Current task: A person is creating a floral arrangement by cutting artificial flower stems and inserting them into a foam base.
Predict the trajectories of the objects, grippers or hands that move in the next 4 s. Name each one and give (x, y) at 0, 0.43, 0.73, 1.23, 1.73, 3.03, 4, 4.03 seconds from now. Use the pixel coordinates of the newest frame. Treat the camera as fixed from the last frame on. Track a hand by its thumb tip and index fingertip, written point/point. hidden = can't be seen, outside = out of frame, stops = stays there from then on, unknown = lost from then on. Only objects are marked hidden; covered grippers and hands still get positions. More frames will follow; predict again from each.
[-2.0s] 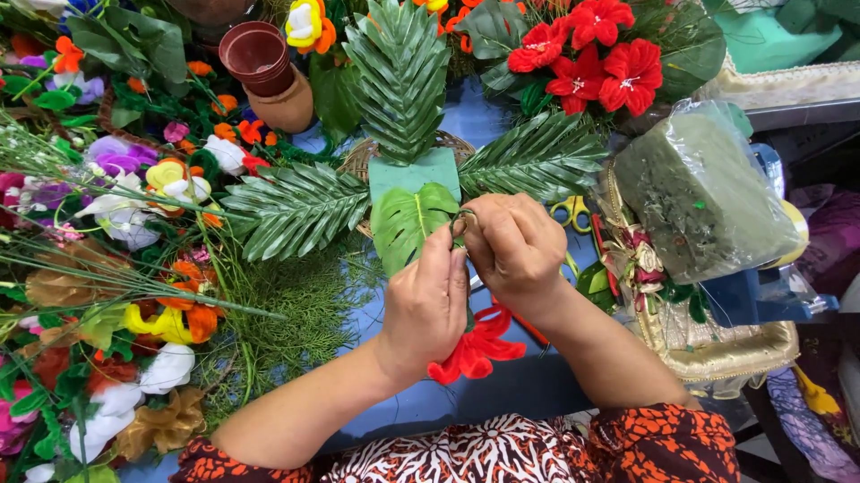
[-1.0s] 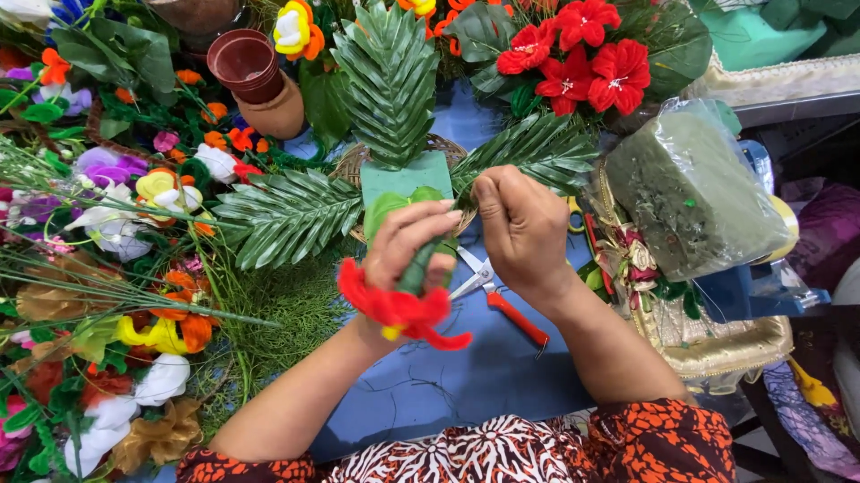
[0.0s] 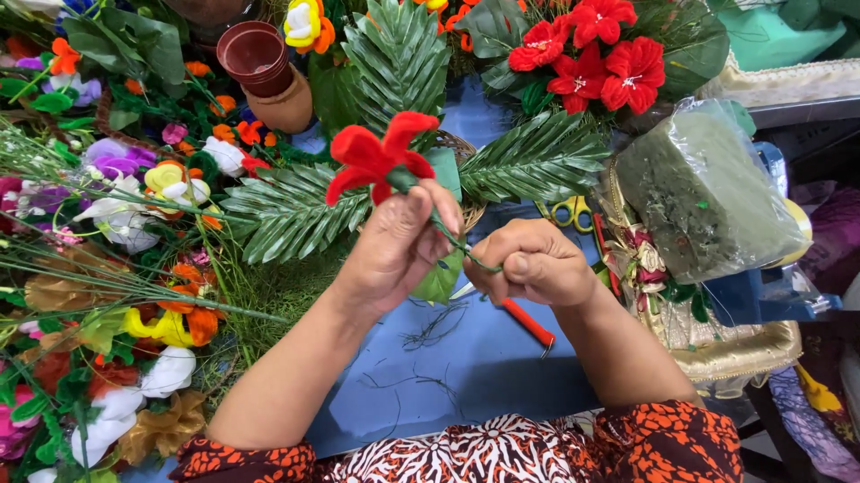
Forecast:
red pipe-cleaner flower with yellow center: (382, 160) (362, 148) (352, 148) (315, 199) (474, 304) (325, 206) (400, 181) (394, 178)
left hand: (419, 189)/(453, 218) (410, 175)/(448, 202) (400, 170)/(437, 198) (374, 179)/(416, 187) (516, 239)/(501, 207) (387, 196)/(427, 199) (426, 207)/(454, 232) (424, 204)/(451, 228)
right hand: (504, 264)/(491, 301) (502, 248)/(487, 267) (480, 249)/(470, 255) (492, 180)/(484, 189) (515, 158)/(510, 164) (515, 165)/(480, 178) (499, 250)/(485, 289) (498, 247)/(482, 285)

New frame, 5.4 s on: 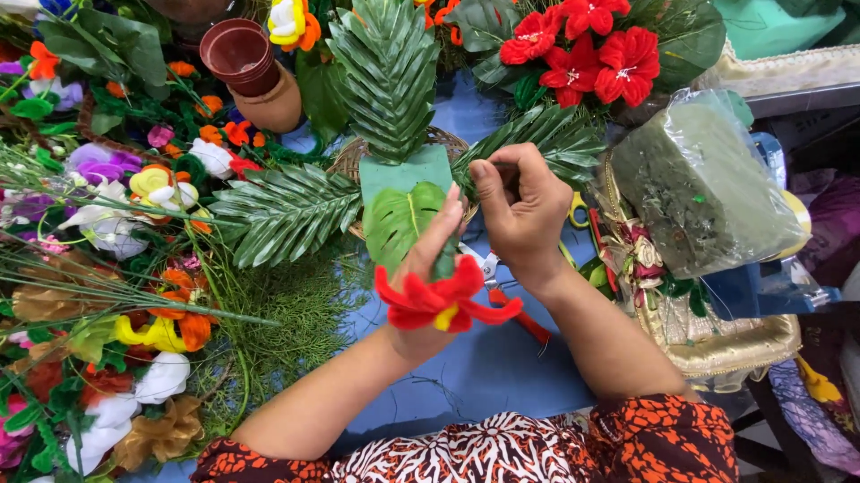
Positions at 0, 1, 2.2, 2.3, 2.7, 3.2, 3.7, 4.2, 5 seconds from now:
red pipe-cleaner flower with yellow center: (446, 302) (396, 298) (309, 309) (306, 311) (288, 317) (259, 297) (284, 338) (415, 369) (402, 319)
left hand: (480, 251)/(461, 205) (448, 217)/(440, 191) (440, 250)/(468, 259) (444, 264)/(472, 273) (445, 282)/(475, 289) (431, 267)/(450, 285) (431, 251)/(434, 277) (443, 236)/(438, 234) (419, 212)/(436, 188)
right hand: (478, 163)/(487, 172) (471, 184)/(466, 187) (492, 218)/(475, 250) (492, 226)/(478, 262) (496, 233)/(484, 283) (480, 254)/(473, 265) (457, 244)/(459, 241) (453, 202)/(465, 214) (456, 191)/(438, 192)

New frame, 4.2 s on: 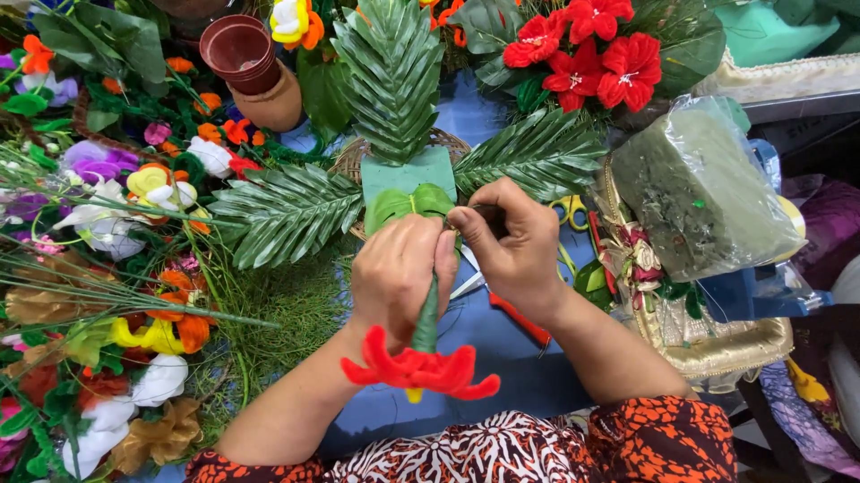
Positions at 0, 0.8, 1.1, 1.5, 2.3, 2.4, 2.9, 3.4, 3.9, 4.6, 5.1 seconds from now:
red pipe-cleaner flower with yellow center: (419, 372) (405, 322) (418, 317) (389, 297) (343, 274) (346, 288) (337, 250) (335, 258) (346, 181) (329, 214) (375, 238)
left hand: (448, 239)/(442, 237) (423, 214)/(440, 191) (449, 239)/(449, 213) (436, 245)/(433, 239) (432, 282)/(428, 243) (437, 282)/(428, 236) (397, 282)/(429, 262) (404, 312)/(405, 319) (395, 295)/(415, 295) (407, 291)/(418, 320) (428, 313)/(425, 347)
right hand: (458, 205)/(469, 216) (460, 194)/(442, 194) (450, 201)/(449, 202) (458, 213)/(468, 227) (452, 224)/(456, 221) (453, 223)/(461, 228) (443, 261)/(442, 266) (421, 304)/(436, 307) (437, 267)/(428, 275) (438, 325)/(417, 279) (465, 376)/(391, 283)

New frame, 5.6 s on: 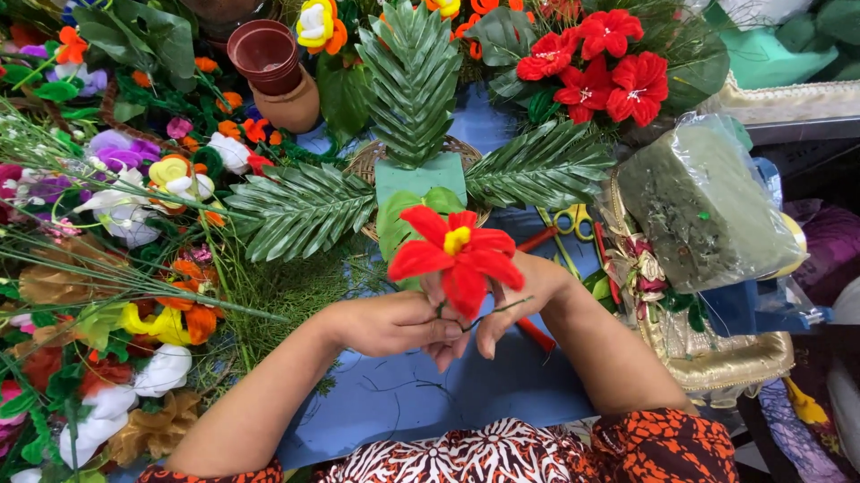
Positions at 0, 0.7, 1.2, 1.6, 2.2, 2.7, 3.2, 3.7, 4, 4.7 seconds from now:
red pipe-cleaner flower with yellow center: (457, 252) (474, 264) (467, 244) (499, 254) (502, 247) (501, 247) (491, 230) (523, 206) (488, 185) (438, 183)
left hand: (461, 328)/(451, 362) (462, 354)/(483, 354) (470, 339)/(472, 339) (455, 310)/(446, 318) (446, 293)/(439, 309) (447, 282)/(443, 303) (442, 278)/(435, 295) (431, 262)/(432, 217) (416, 235)/(426, 214) (430, 251)/(430, 225)
right hand: (475, 368)/(453, 347) (440, 363)/(425, 337) (441, 345)/(429, 318) (469, 341)/(460, 312) (438, 322)/(434, 293) (417, 305)/(418, 275) (431, 302)/(436, 273) (468, 262)/(465, 239) (447, 225)/(448, 204) (437, 189)/(434, 172)

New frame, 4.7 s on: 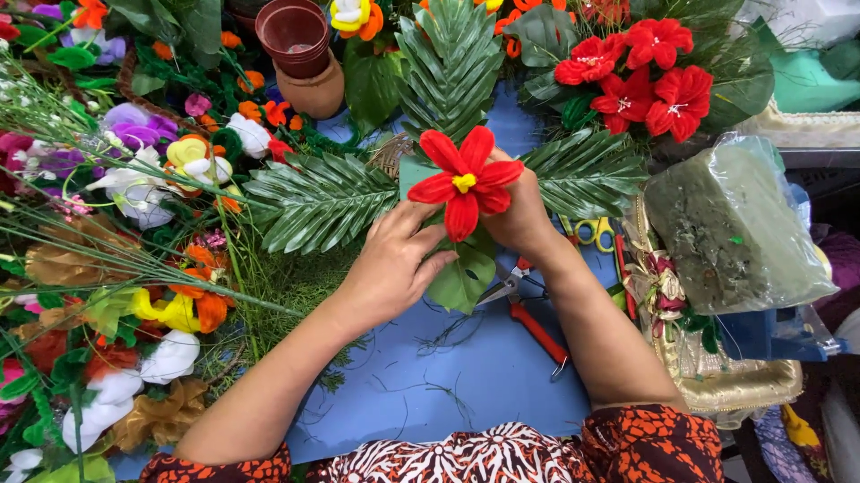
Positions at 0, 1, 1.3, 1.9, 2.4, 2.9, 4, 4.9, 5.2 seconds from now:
red pipe-cleaner flower with yellow center: (464, 182) (462, 185) (458, 178) (461, 182) (464, 171) (459, 163) stops
left hand: (456, 254)/(456, 227) (435, 234)/(436, 221) (384, 171)/(387, 123) (457, 183)/(469, 155) (455, 170)/(467, 140) (447, 163)/(465, 130) (442, 160)/(463, 136) (444, 163)/(461, 137) (464, 186)/(468, 131)
right hand: (462, 188)/(461, 171) (460, 187)/(460, 173) (457, 187)/(462, 178) (453, 186)/(458, 172) (462, 180)/(470, 181) (464, 177)/(474, 185) (459, 183)/(464, 180) (461, 184)/(462, 176) (459, 188)/(462, 173)

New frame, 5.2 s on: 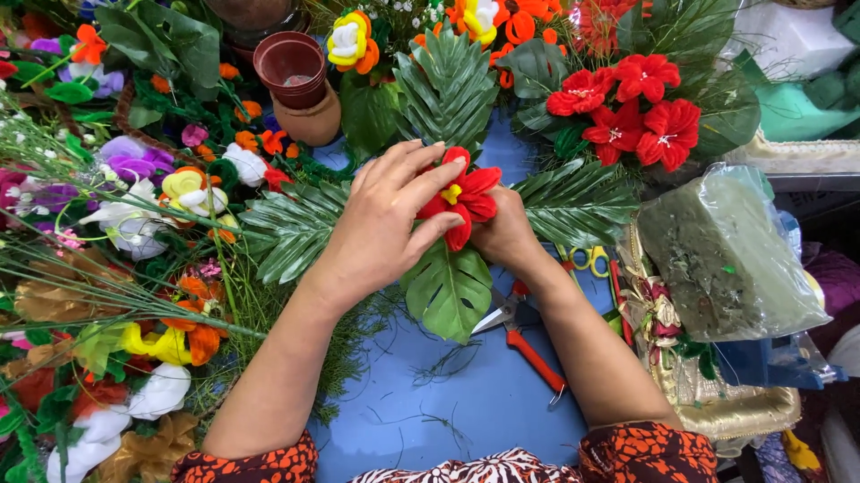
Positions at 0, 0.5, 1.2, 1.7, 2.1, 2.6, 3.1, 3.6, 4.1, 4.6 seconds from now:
left hand: (459, 218)/(463, 164) (427, 190)/(435, 145) (476, 277)/(481, 223) (291, 246)/(272, 205) (221, 218)/(184, 188) (128, 255)/(92, 227) (135, 257)/(26, 245) (113, 219)/(53, 203) (35, 148)/outside (63, 63)/(6, 72)
right hand: (455, 213)/(457, 198) (479, 206)/(471, 165) (563, 181)/(560, 158) (670, 230)/(671, 219) (673, 262)/(674, 251) (641, 261)/(636, 252) (632, 260)/(628, 251) (621, 263)/(613, 253) (613, 260)/(608, 247) (608, 261)/(602, 249)

